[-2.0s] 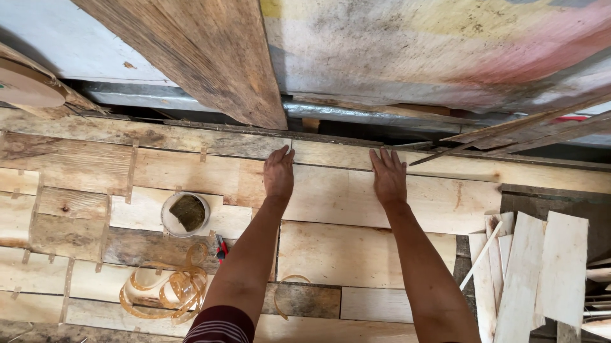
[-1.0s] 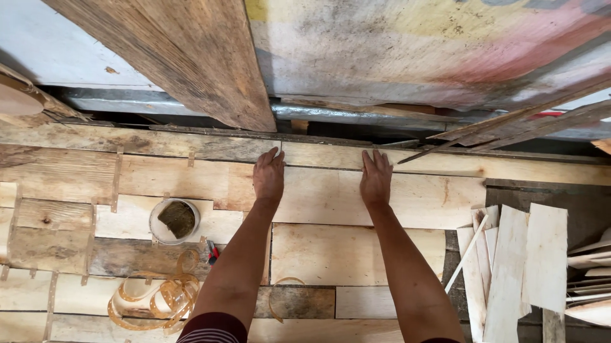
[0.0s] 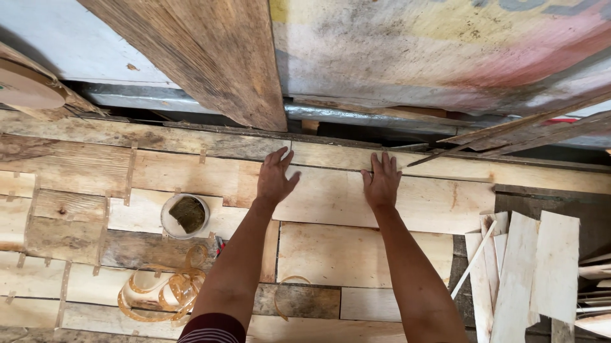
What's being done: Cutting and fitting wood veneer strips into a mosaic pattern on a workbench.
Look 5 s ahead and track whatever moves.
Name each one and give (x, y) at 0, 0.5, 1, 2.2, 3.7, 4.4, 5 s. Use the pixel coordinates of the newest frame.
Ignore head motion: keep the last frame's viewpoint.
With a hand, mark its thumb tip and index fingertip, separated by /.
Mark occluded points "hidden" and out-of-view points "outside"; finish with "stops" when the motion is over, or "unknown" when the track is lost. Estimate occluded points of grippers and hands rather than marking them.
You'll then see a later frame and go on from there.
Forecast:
left hand: (299, 174)/(292, 153) (305, 183)/(292, 152) (304, 181)/(293, 151) (291, 215)/(278, 177) (294, 193)/(278, 163) (297, 190)/(279, 164) (291, 193)/(278, 169)
right hand: (362, 170)/(374, 154) (357, 174)/(370, 157) (312, 218)/(325, 188) (311, 217)/(325, 188) (307, 182)/(314, 161) stops

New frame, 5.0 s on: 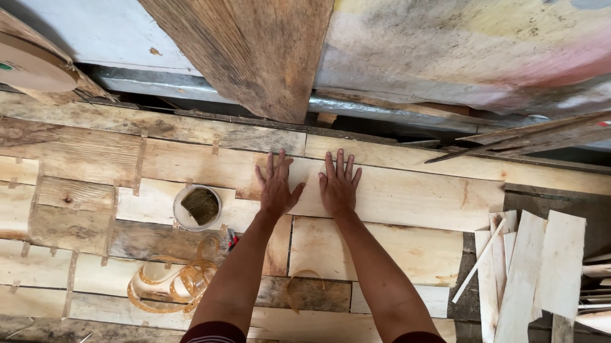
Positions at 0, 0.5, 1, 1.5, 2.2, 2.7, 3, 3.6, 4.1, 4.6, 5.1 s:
left hand: (303, 185)/(290, 159) (303, 184)/(288, 157) (299, 188)/(289, 159) (291, 216)/(288, 179) (291, 214)/(289, 177) (292, 214)/(290, 178) (293, 214)/(290, 177) (292, 213)/(284, 176) (274, 195)/(283, 175) (278, 198)/(287, 178) (290, 219)/(292, 191)
right hand: (320, 174)/(329, 153) (322, 174)/(337, 161) (323, 175)/(337, 162) (327, 177)/(337, 161) (307, 216)/(316, 176) (307, 216)/(316, 176) (307, 216)/(316, 176) (305, 215)/(314, 175) (303, 213)/(313, 173) (303, 206)/(312, 173) (302, 202)/(312, 172)

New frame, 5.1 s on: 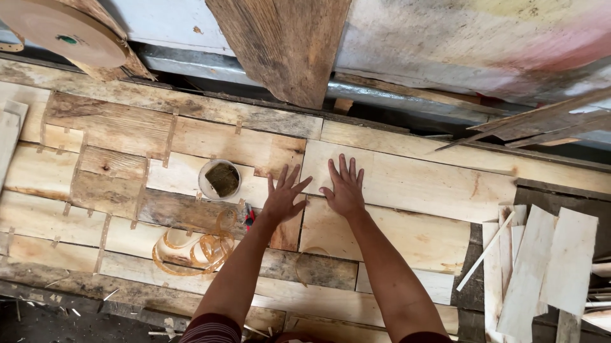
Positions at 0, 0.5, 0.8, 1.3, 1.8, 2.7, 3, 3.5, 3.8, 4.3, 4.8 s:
right hand: (320, 188)/(331, 160) (332, 207)/(341, 195) (335, 211)/(345, 197) (336, 213)/(346, 202) (335, 216)/(344, 204) (334, 208)/(345, 201) (335, 208)/(344, 200) (335, 208)/(344, 202) (334, 210)/(345, 200) (335, 210)/(345, 208) (335, 216)/(342, 209)

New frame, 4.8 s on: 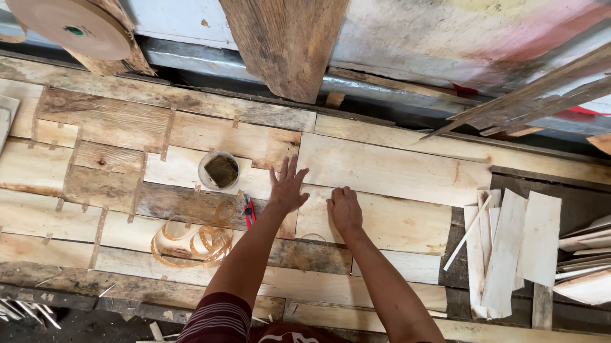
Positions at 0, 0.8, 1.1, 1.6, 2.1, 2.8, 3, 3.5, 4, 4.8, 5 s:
short strip of brown paper tape: (303, 237) (307, 228) (309, 230) (313, 229) (289, 206) (246, 167) (251, 168) (251, 167) (247, 170) (254, 197) (261, 195)
left hand: (307, 196)/(306, 169) (294, 206)/(295, 201) (314, 236)/(313, 225) (308, 226)/(308, 226) (287, 213)/(288, 210) (228, 180)/(225, 185) (231, 178)/(226, 184) (234, 177)/(229, 186) (234, 181)/(231, 188) (229, 213)/(231, 219) (239, 213)/(241, 217)
right hand: (328, 202)/(334, 196) (323, 221)/(324, 216) (318, 235)/(321, 233) (322, 234)/(324, 232) (290, 211)/(289, 210) (244, 171)/(262, 160) (238, 174)/(262, 165) (238, 175)/(265, 170) (239, 177)/(266, 173) (253, 166)/(262, 172) (273, 160)/(267, 166)

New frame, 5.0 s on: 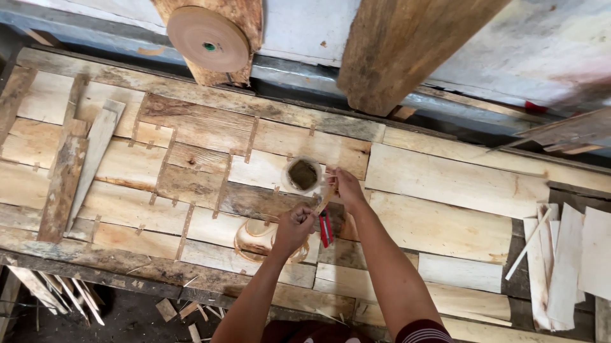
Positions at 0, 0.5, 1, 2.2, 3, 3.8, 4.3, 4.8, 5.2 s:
short strip of brown paper tape: (324, 200) (350, 203) (359, 207) (357, 172) (359, 170) (355, 180) (367, 175) stops
left hand: (315, 214)/(315, 218) (337, 222)/(336, 226) (351, 224)/(350, 230) (350, 170)/(354, 153) (350, 173)/(365, 154) (353, 164)/(364, 157) (351, 167)/(363, 160) stops
right hand: (338, 168)/(330, 173) (362, 185)/(360, 186) (376, 181)/(374, 184) (365, 165)/(365, 165) (366, 163)/(366, 165) (369, 162)/(371, 164) (372, 148)/(374, 148) (368, 142)/(371, 144) (366, 142)/(369, 143)

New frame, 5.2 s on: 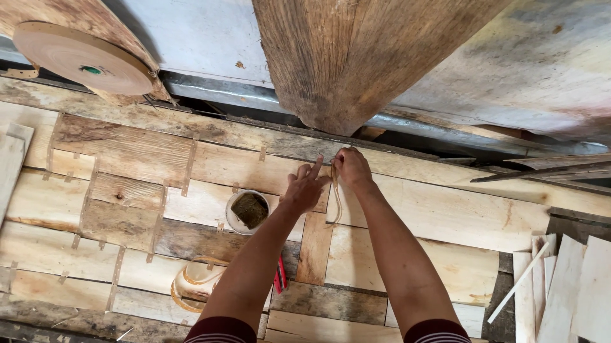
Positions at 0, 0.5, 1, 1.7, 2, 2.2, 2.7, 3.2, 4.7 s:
left hand: (319, 192)/(330, 182) (320, 191)/(329, 182) (319, 192)/(329, 182) (320, 192)/(329, 183) (320, 193)/(330, 184) (321, 191)/(330, 184) (319, 192)/(330, 182) (320, 192)/(326, 181) (321, 194)/(324, 170)

